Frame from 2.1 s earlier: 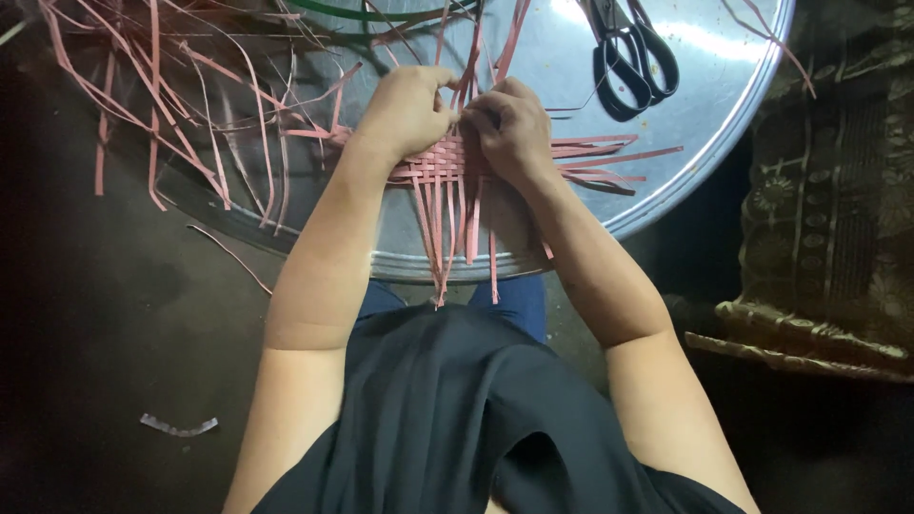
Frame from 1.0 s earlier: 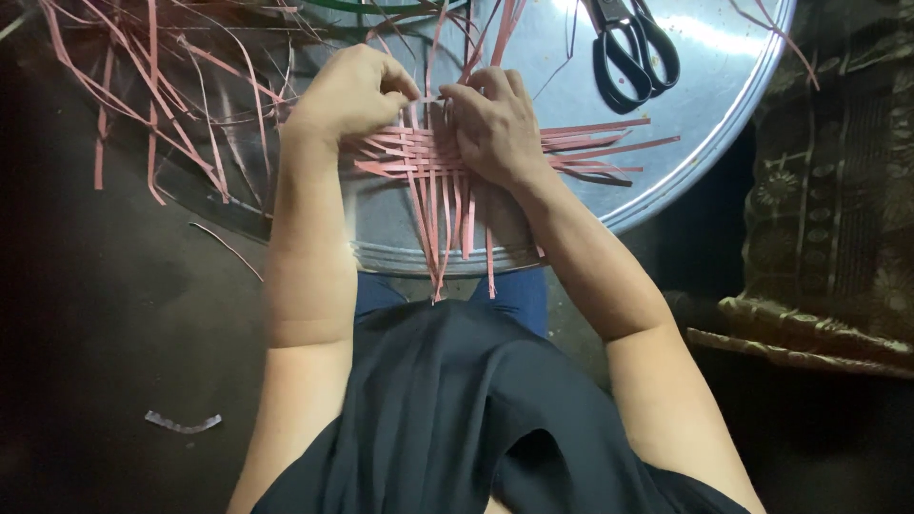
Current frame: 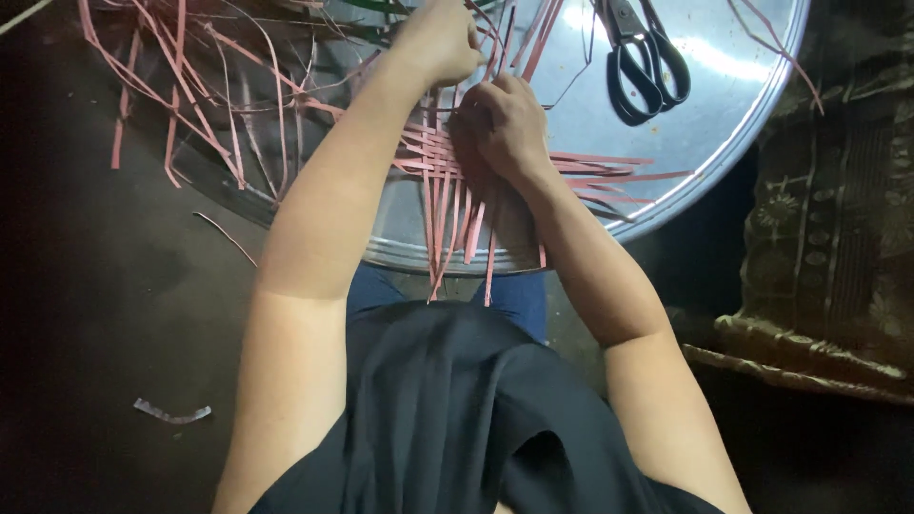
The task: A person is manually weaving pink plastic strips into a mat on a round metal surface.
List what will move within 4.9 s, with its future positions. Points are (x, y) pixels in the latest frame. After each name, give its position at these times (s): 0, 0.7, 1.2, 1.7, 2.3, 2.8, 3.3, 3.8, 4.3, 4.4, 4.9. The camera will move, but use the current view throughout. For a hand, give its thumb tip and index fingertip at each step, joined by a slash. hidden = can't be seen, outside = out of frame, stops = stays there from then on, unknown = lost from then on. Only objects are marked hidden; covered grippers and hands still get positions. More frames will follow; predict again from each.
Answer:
left hand: (479, 55)/(467, 61) (469, 60)/(473, 62) (442, 66)/(438, 79) (445, 47)/(426, 87) (448, 36)/(442, 62) (437, 81)/(416, 100) (425, 102)/(433, 94) (419, 124)/(427, 107) (425, 111)/(427, 108) (436, 104)/(422, 108) (445, 90)/(408, 101)

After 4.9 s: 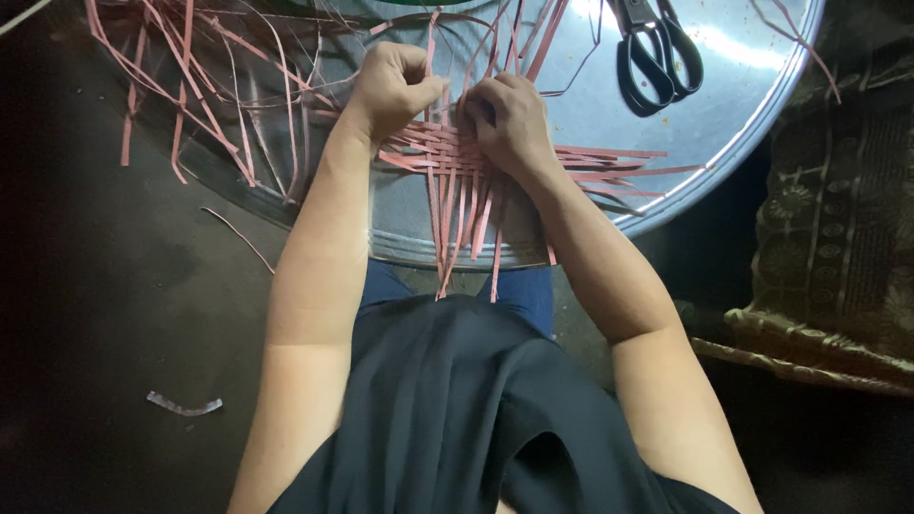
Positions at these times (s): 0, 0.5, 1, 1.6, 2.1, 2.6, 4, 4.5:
pink woven strip mat: (471, 150) (473, 150) (471, 149) (469, 152) (473, 151) (473, 152) (479, 143) (490, 151)
left hand: (446, 83)/(409, 95) (463, 81)/(428, 95) (432, 102)/(419, 96) (423, 175)/(417, 125) (438, 169)/(425, 129) (433, 180)/(427, 133) (461, 155)/(439, 105) (462, 152)/(441, 107)
right hand: (473, 105)/(469, 104) (472, 104)/(469, 102) (472, 102)/(468, 90) (467, 105)/(463, 98) (464, 103)/(462, 100) (464, 104)/(462, 98) (462, 106)/(461, 98) (563, 85)/(558, 77)

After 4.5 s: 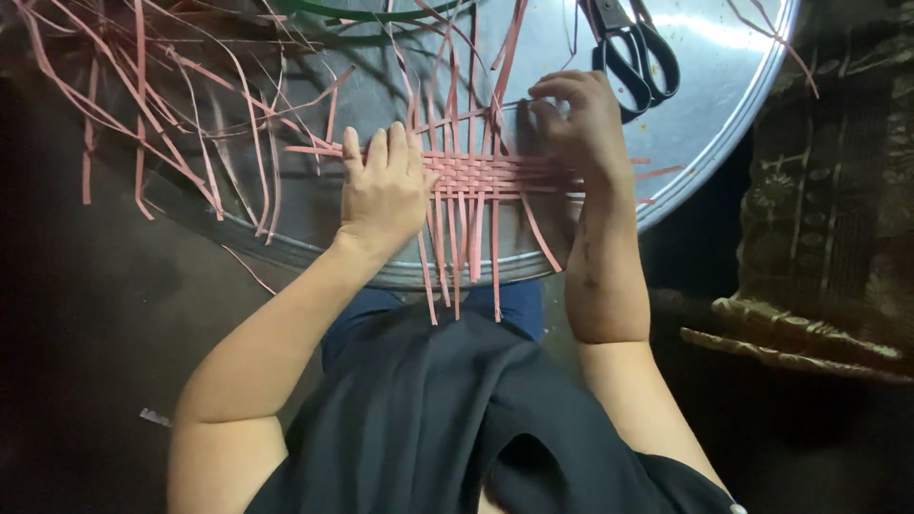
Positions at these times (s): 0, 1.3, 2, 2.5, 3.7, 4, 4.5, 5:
single pink plastic strip: (528, 100) (530, 126) (510, 128) (487, 132) (480, 131) (479, 129) (467, 131) (464, 131)
left hand: (438, 174)/(412, 131) (437, 175)/(423, 134) (437, 177)/(422, 136) (436, 177)/(421, 137) (440, 175)/(438, 124) (441, 174)/(439, 125) (441, 174)/(431, 120) (449, 152)/(434, 113)
right hand: (536, 103)/(532, 94) (538, 115)/(540, 119) (514, 126)/(519, 125) (531, 127)/(532, 132) (514, 131)/(516, 134) (509, 130)/(519, 134) (471, 157)/(482, 127) (460, 165)/(490, 107)

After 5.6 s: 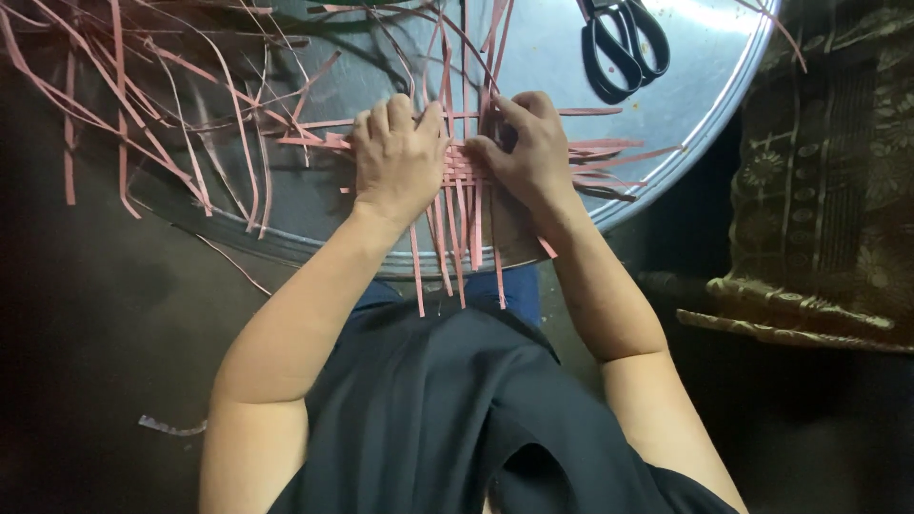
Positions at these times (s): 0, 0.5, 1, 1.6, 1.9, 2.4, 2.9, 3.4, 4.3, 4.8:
left hand: (442, 136)/(432, 108) (428, 127)/(432, 118) (443, 137)/(431, 130) (435, 139)/(433, 143) (435, 144)/(436, 143) (402, 143)/(398, 132) (409, 146)/(398, 144) (409, 148)/(399, 149) (425, 153)/(426, 137) (483, 156)/(499, 127)
right hand: (466, 139)/(488, 102) (462, 153)/(458, 112) (464, 164)/(456, 128) (468, 153)/(464, 142) (467, 152)/(465, 144) (470, 158)/(465, 144) (441, 163)/(433, 142) (425, 163)/(425, 143) (499, 169)/(510, 137) (516, 178)/(513, 147)

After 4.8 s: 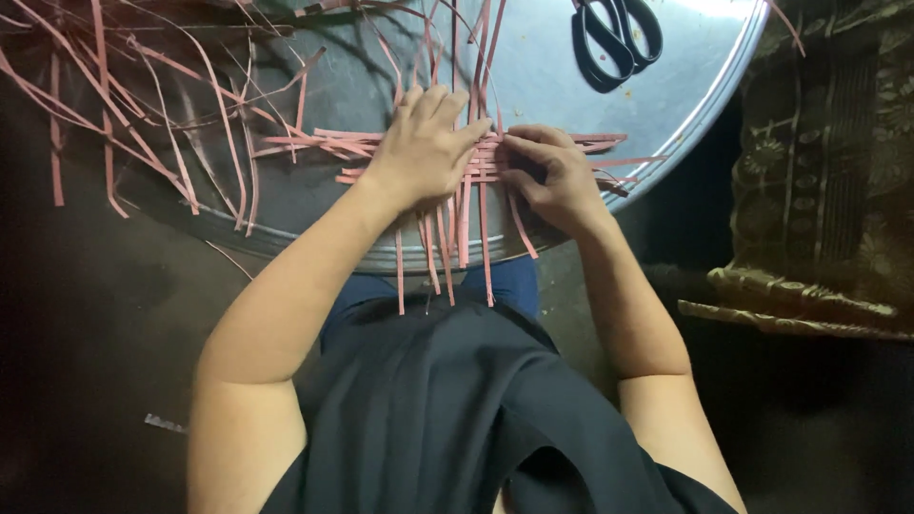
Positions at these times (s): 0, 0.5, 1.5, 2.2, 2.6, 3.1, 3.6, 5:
pink woven strip mat: (448, 158) (450, 154) (448, 154) (435, 155) (427, 157) stops
left hand: (471, 149)/(487, 120) (455, 137)/(457, 119) (456, 140)/(458, 116) (468, 222)/(445, 208) (461, 229)/(437, 212) (453, 222)/(434, 212) (452, 219)/(433, 218) (464, 208)/(449, 209)
right hand: (504, 172)/(500, 140) (506, 177)/(499, 129) (488, 185)/(490, 126) (476, 187)/(482, 133) (467, 144)/(457, 125) (454, 136)/(450, 126) stops

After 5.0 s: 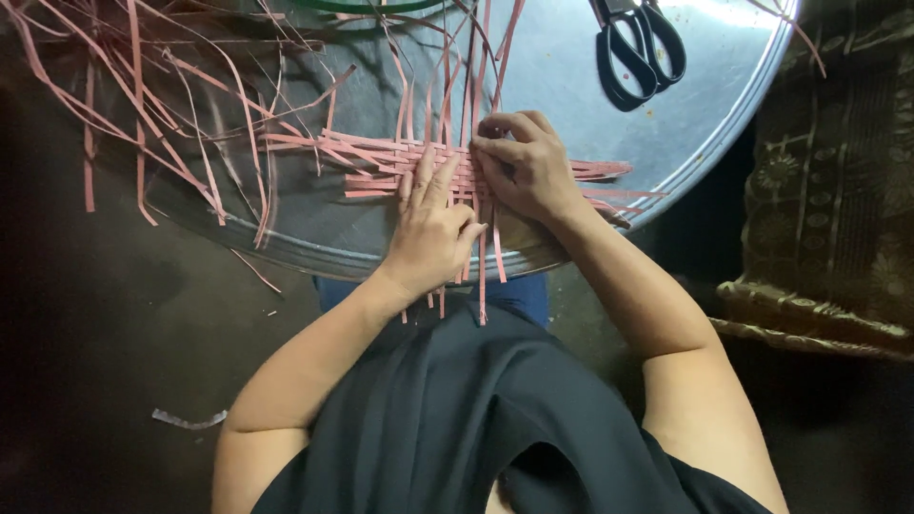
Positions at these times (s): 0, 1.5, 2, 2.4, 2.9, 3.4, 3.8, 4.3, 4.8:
left hand: (485, 224)/(469, 223) (473, 170)/(477, 155) (472, 174)/(474, 160) (410, 166)/(402, 144) (422, 196)/(418, 139) (406, 222)/(384, 211) (403, 226)/(385, 214) (416, 210)/(397, 214) (413, 210)/(391, 216)
right hand: (479, 156)/(472, 144) (488, 175)/(499, 135) (484, 171)/(488, 144) (484, 176)/(488, 141) (486, 180)/(491, 146) (486, 180)/(491, 143) (486, 180)/(491, 144) (488, 178)/(493, 144) (395, 172)/(383, 141)

